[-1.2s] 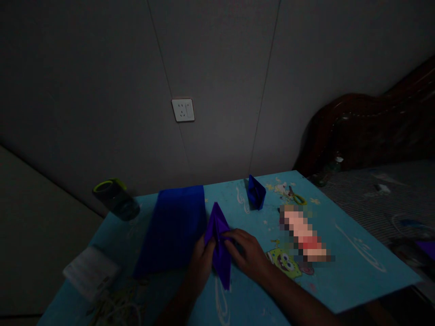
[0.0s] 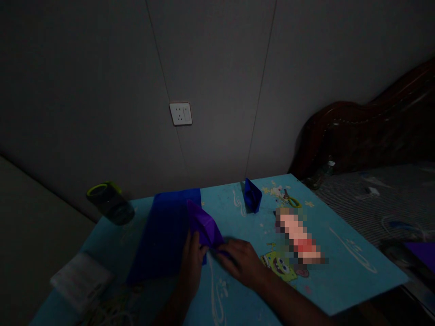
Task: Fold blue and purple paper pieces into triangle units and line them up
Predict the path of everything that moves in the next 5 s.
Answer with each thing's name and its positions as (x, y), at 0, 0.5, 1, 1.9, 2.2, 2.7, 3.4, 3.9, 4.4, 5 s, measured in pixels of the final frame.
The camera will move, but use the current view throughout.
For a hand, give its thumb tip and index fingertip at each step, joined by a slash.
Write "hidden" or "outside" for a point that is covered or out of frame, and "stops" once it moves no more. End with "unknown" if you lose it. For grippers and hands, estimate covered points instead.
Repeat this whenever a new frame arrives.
purple paper boat: (206, 226) (273, 191) (273, 192) (276, 194) stops
blue paper sheet: (168, 235) (168, 235) (168, 235) (168, 235) (168, 235) (168, 235) (171, 231) (176, 230) (177, 229) (219, 237)
left hand: (200, 236)/(199, 227) (200, 232)/(211, 228) (205, 235)/(219, 241) (206, 237)/(219, 244) (207, 239)/(220, 246) (203, 236)/(215, 242) (170, 231)/(163, 228) (174, 233)/(168, 230) (176, 230)/(167, 223) (191, 228)/(192, 225)
right hand: (218, 257)/(214, 252) (281, 213)/(277, 209) (281, 207)/(279, 205) (261, 215)/(258, 209) (266, 210)/(266, 212) (269, 209)/(270, 204) (194, 222)/(201, 221) (196, 218)/(203, 214) (197, 215)/(199, 210) (242, 220)/(239, 212)

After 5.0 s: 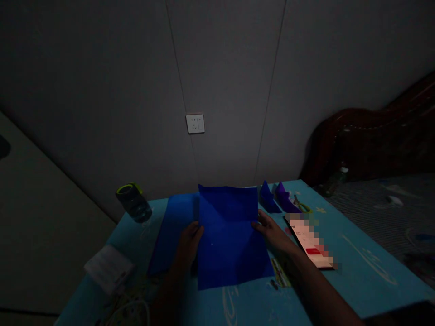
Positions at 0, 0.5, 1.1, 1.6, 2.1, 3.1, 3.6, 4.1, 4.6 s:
blue paper sheet: (230, 235) (241, 243) (233, 236) (237, 240) (234, 248) (233, 246) (233, 245) (230, 247) (234, 246)
left hand: (205, 226)/(205, 225) (206, 225)/(209, 224) (210, 228)/(205, 217) (215, 240)/(224, 224) (228, 253)/(232, 238) (234, 272)/(237, 249) (230, 266)/(234, 250) (220, 247)/(225, 235) (223, 248)/(226, 231)
right hand: (252, 221)/(249, 214) (260, 218)/(259, 226) (249, 226)/(250, 216) (246, 234)/(238, 229) (247, 246)/(235, 241) (244, 254)/(240, 248) (244, 257)/(240, 248) (242, 242)/(238, 237) (245, 242)/(247, 241)

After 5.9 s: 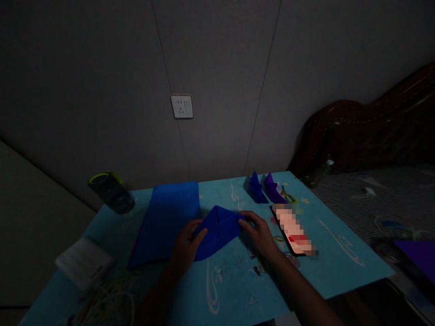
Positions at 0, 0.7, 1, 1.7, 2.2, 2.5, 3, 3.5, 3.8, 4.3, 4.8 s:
blue paper sheet: (217, 230) (222, 218) (223, 218) (223, 219) (222, 222) (222, 219) (222, 225) (223, 227) (223, 227) (222, 225) (223, 215)
left hand: (206, 229)/(203, 223) (198, 221)/(196, 213) (201, 222)/(200, 215) (197, 223)/(197, 222) (193, 227)/(195, 220) (196, 226)/(196, 219) (193, 228)/(196, 216) (190, 230)/(195, 221) (192, 230)/(195, 221) (193, 229)/(193, 221) (195, 223)/(198, 221)
right hand: (240, 221)/(238, 217) (243, 215)/(244, 220) (245, 215)/(245, 219) (244, 216)/(242, 213) (245, 218)/(243, 216) (245, 217)/(243, 215) (247, 223)/(245, 220) (249, 221)/(247, 223) (249, 221)/(247, 223) (246, 223)/(246, 223) (246, 218)/(244, 213)

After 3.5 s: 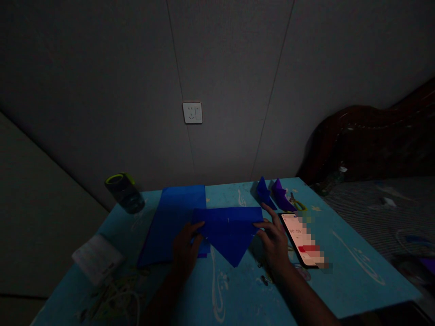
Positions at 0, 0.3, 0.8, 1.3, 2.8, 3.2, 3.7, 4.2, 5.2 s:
blue paper sheet: (230, 232) (230, 232) (229, 230) (231, 220) (222, 215) (224, 214) (220, 221) (221, 220) (225, 231)
left hand: (198, 233)/(202, 224) (199, 234)/(202, 225) (200, 233)/(200, 225) (202, 226)/(205, 224) (198, 224)/(196, 219) (205, 231)/(206, 221) (224, 245)/(227, 233) (223, 244)/(230, 229) (214, 232)/(212, 223)
right hand: (256, 227)/(255, 229) (256, 227)/(255, 229) (254, 229)/(253, 229) (254, 224)/(252, 219) (248, 228)/(245, 222) (248, 228)/(244, 225) (231, 238)/(231, 240) (234, 233)/(233, 234) (243, 241)/(239, 227)

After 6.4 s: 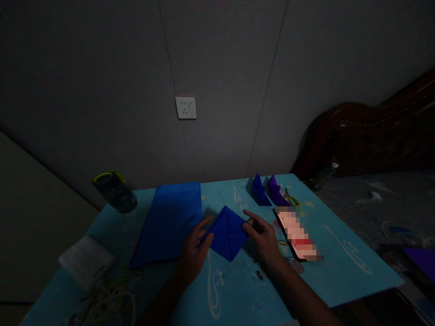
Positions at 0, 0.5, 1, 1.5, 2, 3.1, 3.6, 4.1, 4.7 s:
blue paper sheet: (228, 233) (225, 242) (220, 231) (224, 234) (224, 235) (217, 239) (220, 234) (216, 232) (223, 238)
left hand: (211, 234)/(210, 221) (217, 234)/(216, 237) (208, 227)/(201, 217) (209, 229)/(211, 215) (224, 244)/(227, 246) (215, 232)/(214, 233) (219, 236)/(212, 236) (212, 231)/(214, 225) (217, 235)/(219, 234)
right hand: (243, 224)/(242, 214) (238, 229)/(234, 227) (229, 239)/(224, 236) (230, 239)/(225, 237) (229, 237)/(232, 229) (227, 239)/(232, 245) (230, 234)/(235, 239) (236, 233)/(226, 235) (233, 250)/(226, 222)

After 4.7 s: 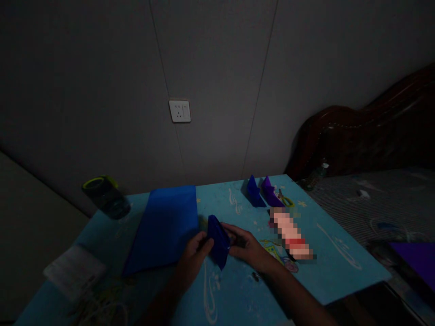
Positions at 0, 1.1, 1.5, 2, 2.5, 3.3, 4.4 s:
blue paper sheet: (218, 241) (222, 244) (221, 251) (221, 256) (222, 257) (217, 238) (209, 233)
left hand: (213, 238)/(215, 237) (216, 245)/(208, 262) (220, 248)/(218, 244) (221, 253)/(220, 250) (219, 251)/(220, 246) (196, 233)/(200, 229) (208, 240)/(203, 228)
right hand: (229, 253)/(221, 225) (226, 240)/(228, 249) (224, 244)/(232, 256) (223, 252)/(229, 263) (223, 246)/(229, 259) (237, 230)/(231, 227) (234, 234)/(235, 219)

